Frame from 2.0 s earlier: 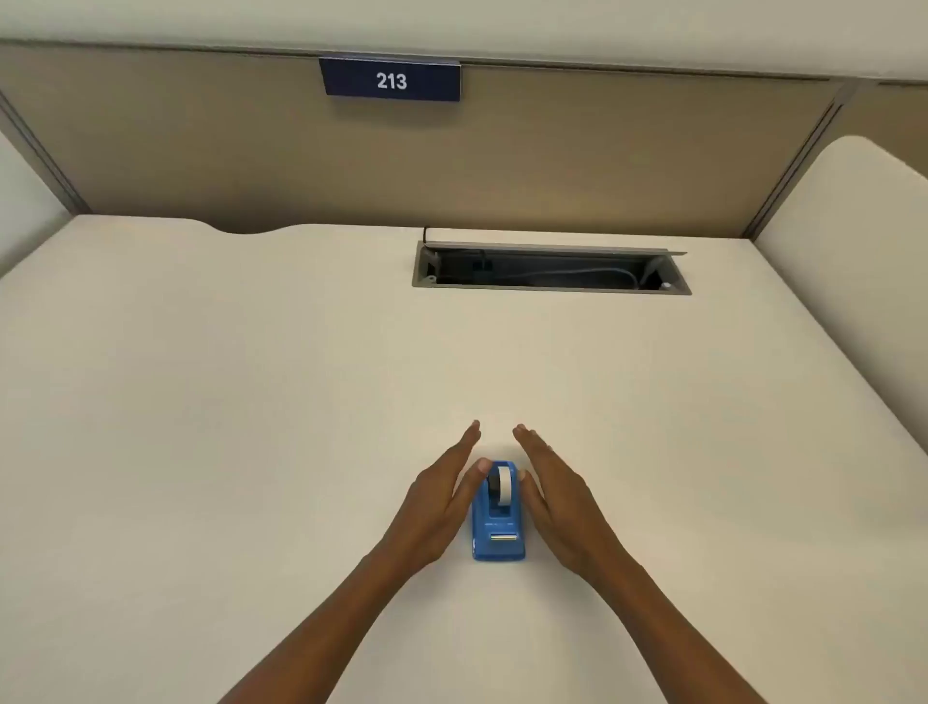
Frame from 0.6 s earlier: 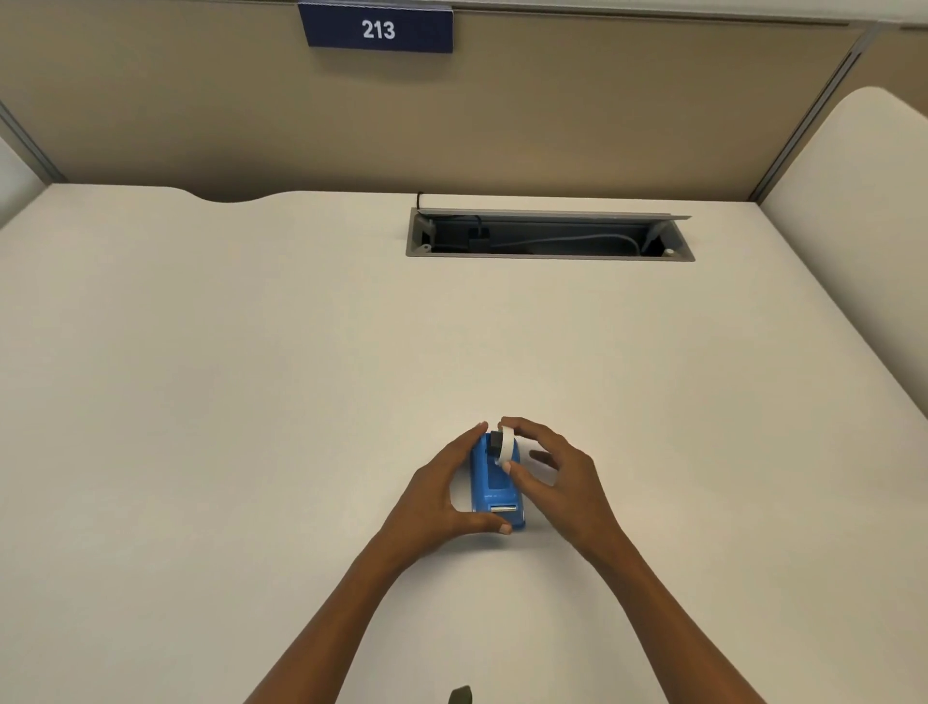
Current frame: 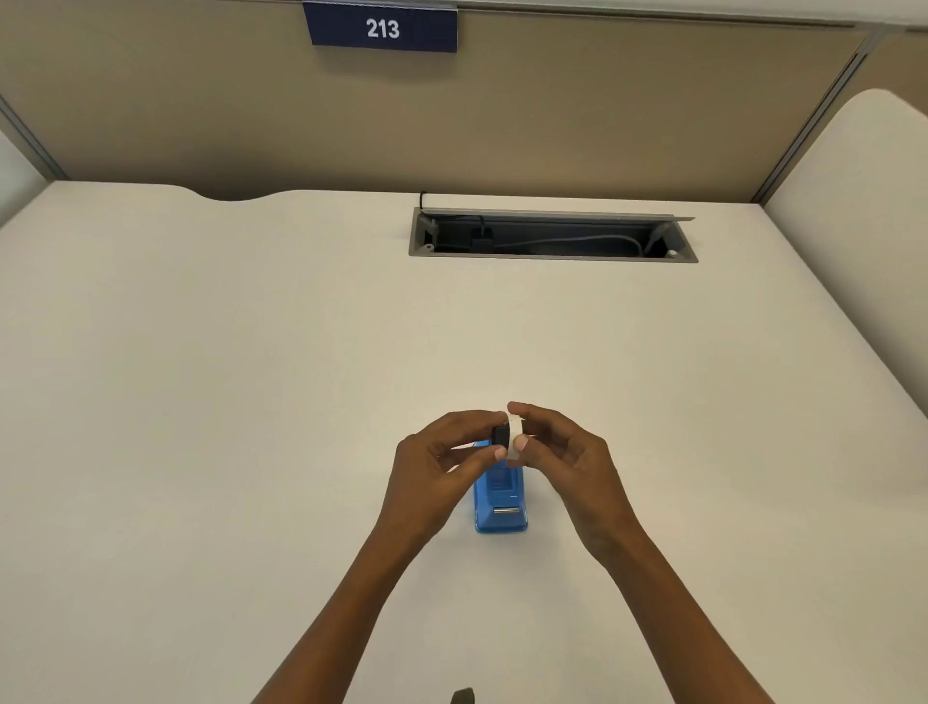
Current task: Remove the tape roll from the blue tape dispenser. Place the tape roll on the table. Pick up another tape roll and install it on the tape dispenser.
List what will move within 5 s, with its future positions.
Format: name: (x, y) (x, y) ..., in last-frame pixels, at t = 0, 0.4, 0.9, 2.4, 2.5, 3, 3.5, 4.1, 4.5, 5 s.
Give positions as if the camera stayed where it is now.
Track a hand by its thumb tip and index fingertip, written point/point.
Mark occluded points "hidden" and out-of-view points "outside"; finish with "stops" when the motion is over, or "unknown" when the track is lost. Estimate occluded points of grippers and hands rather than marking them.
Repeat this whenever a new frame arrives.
small white tape roll: (515, 435) (518, 437) (518, 434) (497, 382) stops
clear tape roll: (581, 477) (581, 477) (581, 477) (581, 477) (581, 477) (581, 477) (579, 476) (542, 444) (525, 449) (523, 450)
black dispenser spindle: (500, 435) (504, 434) (504, 435) (490, 442) (490, 441) (483, 438) (485, 451) (508, 453) stops
left hand: (498, 447)/(503, 417) (500, 440)/(507, 419) (497, 436)/(506, 420) (482, 436)/(485, 424) (479, 435)/(483, 422) (474, 437)/(480, 427) (477, 445)/(483, 433) (498, 452)/(501, 436) (504, 454)/(505, 436) (508, 464)/(511, 438)
right hand: (516, 440)/(508, 409) (520, 434)/(506, 418) (515, 447)/(511, 415) (493, 398)/(504, 362) (493, 400)/(504, 364) (545, 444)/(539, 423) (556, 480)/(565, 443) (537, 465)/(542, 415) (524, 476)/(527, 421) (523, 478)/(525, 423)

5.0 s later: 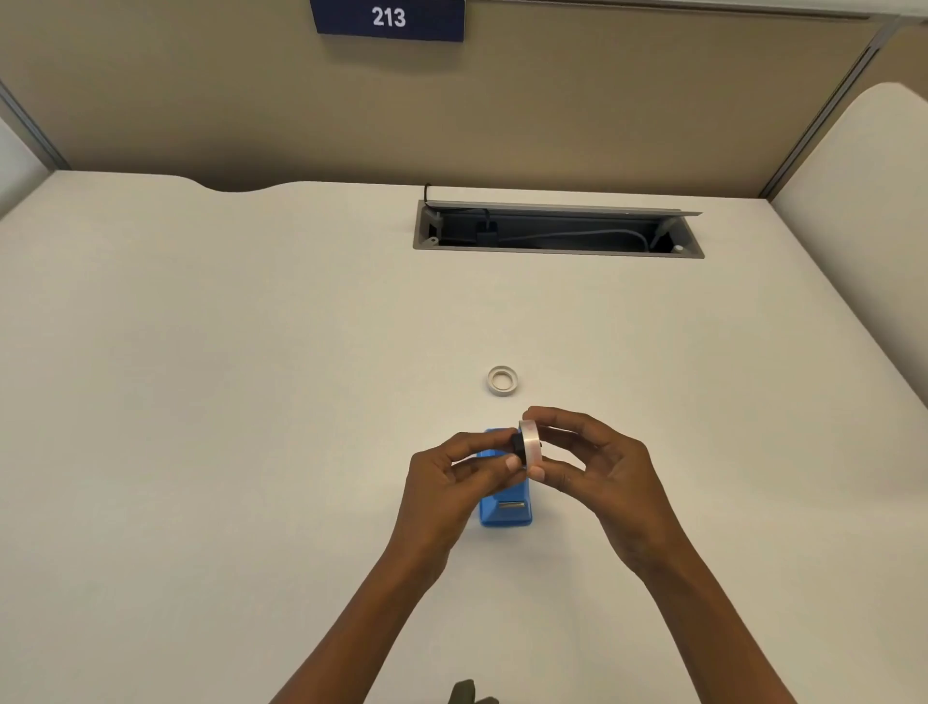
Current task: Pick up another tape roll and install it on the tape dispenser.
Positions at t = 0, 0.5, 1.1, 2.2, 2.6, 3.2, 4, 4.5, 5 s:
clear tape roll: (531, 444) (526, 449) (523, 475) (514, 467) (523, 441) (508, 444) stops
black dispenser spindle: (518, 444) (514, 447) (531, 476) (504, 465) (513, 441) (499, 444) stops
left hand: (515, 458)/(518, 433) (516, 455)/(519, 433) (515, 479)/(521, 461) (504, 474)/(504, 458) (474, 462)/(479, 433) (469, 460)/(474, 436) (504, 466)/(517, 433) (509, 459)/(511, 423) (515, 459)/(500, 412)
right hand: (529, 473)/(532, 418) (526, 475)/(523, 420) (516, 513)/(518, 451) (509, 499)/(508, 440) (508, 462)/(519, 409) (498, 461)/(505, 417) (504, 458)/(518, 408) (526, 449)/(503, 434) (523, 442)/(503, 424)

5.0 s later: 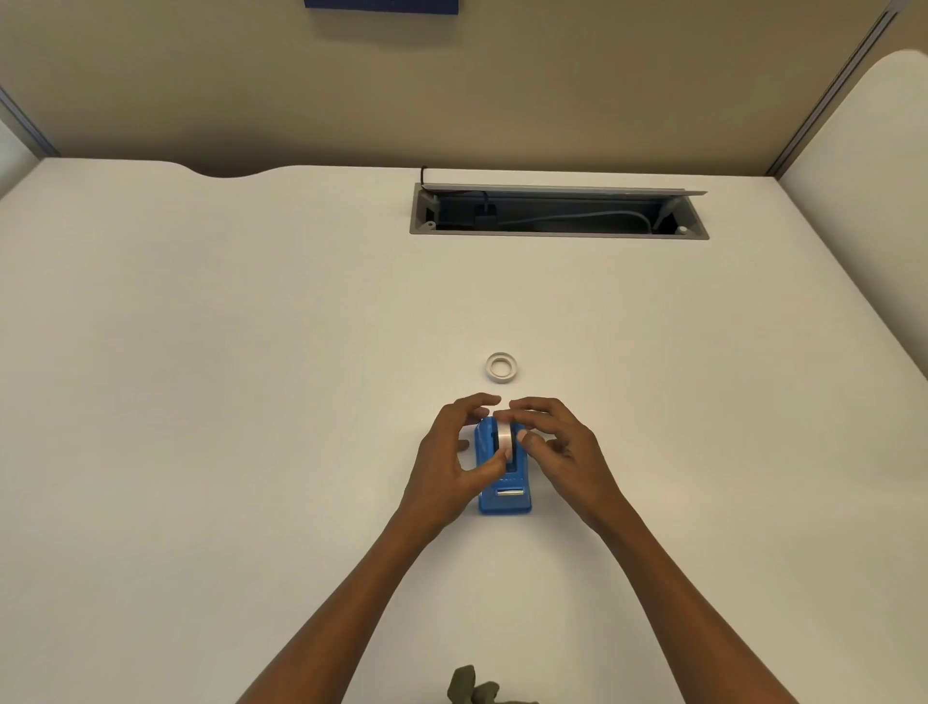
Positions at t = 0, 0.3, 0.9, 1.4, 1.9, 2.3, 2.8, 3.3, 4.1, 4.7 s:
left hand: (513, 447)/(497, 400) (510, 444)/(504, 414) (511, 451)/(507, 410) (510, 453)/(498, 405) (508, 448)/(503, 419) (502, 444)/(502, 415) (510, 453)/(494, 404) (504, 449)/(501, 414) stops
right hand: (521, 430)/(502, 412) (520, 426)/(503, 412) (531, 439)/(505, 423) (506, 448)/(503, 414) (508, 434)/(502, 411) (525, 446)/(508, 429) (521, 438)/(507, 414) (531, 439)/(508, 413) (526, 437)/(508, 414) (520, 448)/(509, 422)

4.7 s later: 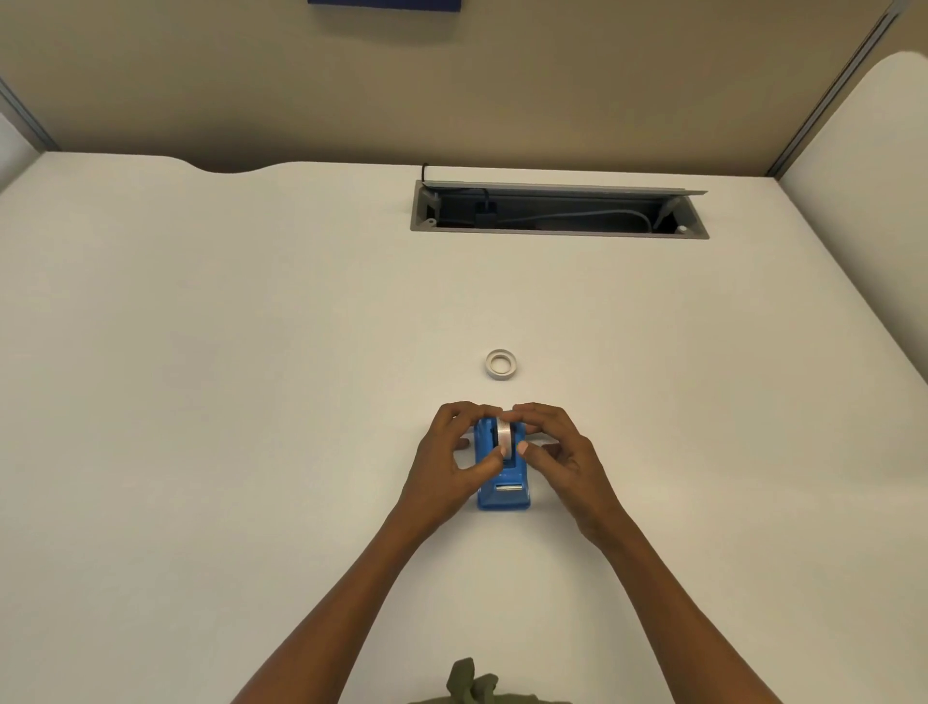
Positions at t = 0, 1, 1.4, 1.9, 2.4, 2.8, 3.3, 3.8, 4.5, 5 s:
left hand: (506, 446)/(502, 411) (506, 450)/(499, 406) (508, 446)/(502, 408) (504, 451)/(499, 408) (506, 451)/(499, 408) (508, 453)/(504, 410) (520, 489)/(492, 391) (508, 511)/(491, 409) stops
right hand: (519, 443)/(508, 417) (508, 427)/(506, 401) (508, 442)/(502, 417) (502, 429)/(502, 412) (504, 428)/(499, 412) (498, 426)/(498, 420) (504, 421)/(505, 420) (510, 442)/(509, 448) (514, 467)/(517, 463) (514, 484)/(521, 480)

